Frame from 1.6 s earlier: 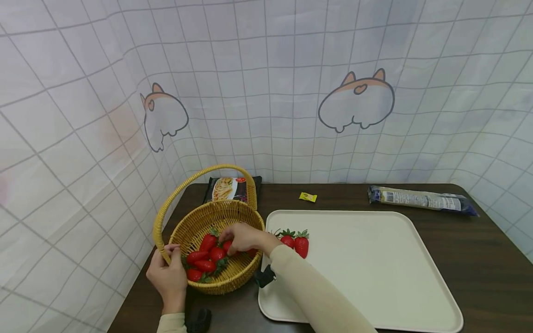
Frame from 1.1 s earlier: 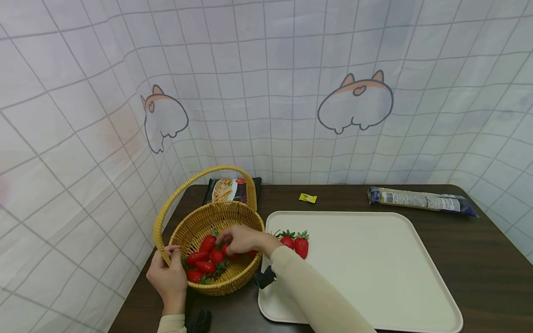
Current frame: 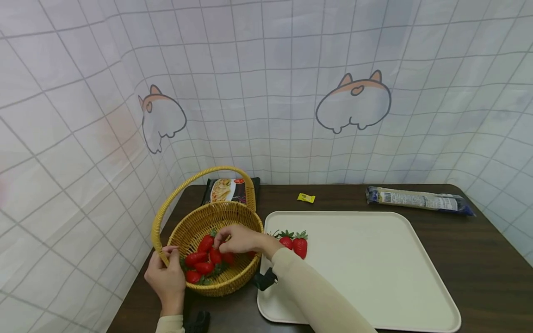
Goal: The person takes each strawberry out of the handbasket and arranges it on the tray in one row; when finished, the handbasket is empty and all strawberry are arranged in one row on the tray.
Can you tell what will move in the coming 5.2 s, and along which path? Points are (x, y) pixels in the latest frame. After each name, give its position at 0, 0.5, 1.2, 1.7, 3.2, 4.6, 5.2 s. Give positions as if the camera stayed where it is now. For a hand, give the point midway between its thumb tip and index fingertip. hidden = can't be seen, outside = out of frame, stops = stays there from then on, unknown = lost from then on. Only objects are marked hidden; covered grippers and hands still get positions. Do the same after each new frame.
red strawberry: (227, 256) (223, 246) (238, 236) (266, 232) (325, 236) (319, 246) (316, 246)
right hand: (220, 246) (221, 240) (234, 231) (262, 228) (320, 229) (316, 239) (314, 239)

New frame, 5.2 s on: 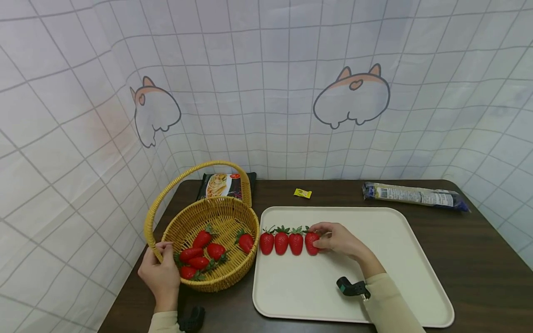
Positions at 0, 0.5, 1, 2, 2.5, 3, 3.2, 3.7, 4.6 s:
red strawberry: (246, 242) (246, 242) (246, 242) (246, 242) (246, 242) (246, 242) (246, 242) (246, 242) (227, 263)
right hand: (310, 235) (309, 235) (310, 233) (299, 218) (252, 224) (229, 230) (226, 231) (220, 236) (222, 244)

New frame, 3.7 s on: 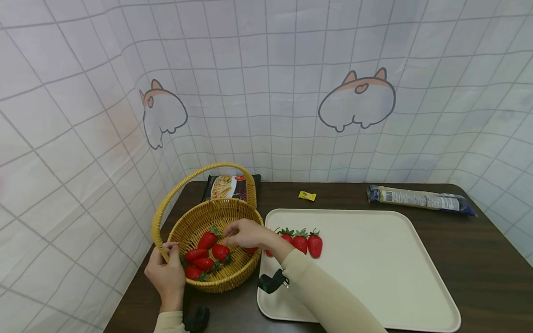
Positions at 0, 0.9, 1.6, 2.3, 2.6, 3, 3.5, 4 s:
red strawberry: (250, 249) (232, 264) (228, 268) (225, 265) (224, 261) (233, 247) (265, 231) (296, 229)
right hand: (225, 237) (226, 245) (224, 261) (222, 262) (221, 254) (228, 236) (263, 222) (294, 219)

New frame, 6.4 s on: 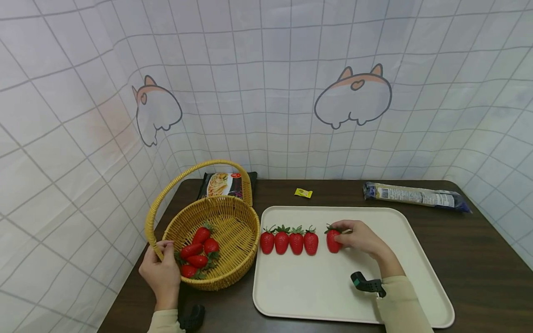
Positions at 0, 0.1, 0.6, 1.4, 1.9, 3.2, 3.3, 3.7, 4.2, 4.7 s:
right hand: (329, 230) (328, 231) (324, 234) (322, 233) (323, 234) (313, 218) (305, 219) (273, 223) (240, 228) (216, 234)

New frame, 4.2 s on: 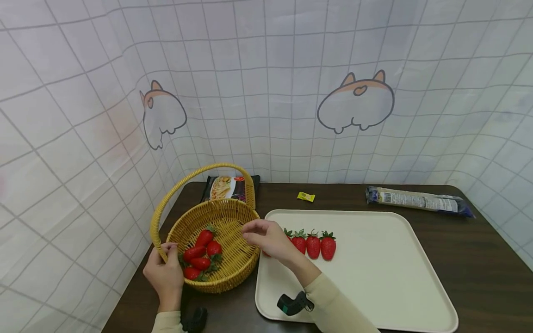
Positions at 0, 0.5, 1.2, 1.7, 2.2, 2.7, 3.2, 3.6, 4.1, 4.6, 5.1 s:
red strawberry: (201, 264) (201, 264) (198, 262) (199, 263) (202, 265) (203, 269) (204, 264) (205, 260) (210, 255) (219, 248) (238, 243)
right hand: (243, 230) (219, 236) (201, 256) (202, 260) (203, 265) (205, 267) (203, 261) (204, 258) (209, 249) (219, 240) (236, 235)

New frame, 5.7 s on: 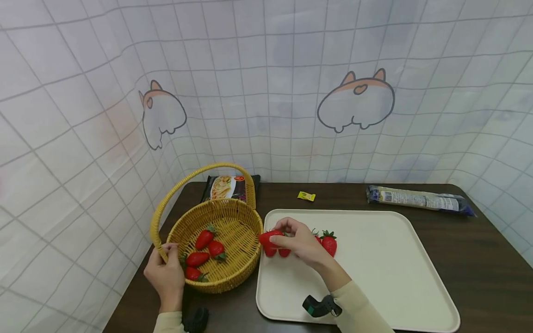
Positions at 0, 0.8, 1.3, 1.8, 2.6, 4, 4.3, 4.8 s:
red strawberry: (271, 240) (317, 216) (331, 214) (350, 216) (354, 230) (345, 247) stops
right hand: (272, 231) (316, 204) (329, 204) (346, 204) (349, 220) (341, 237) stops

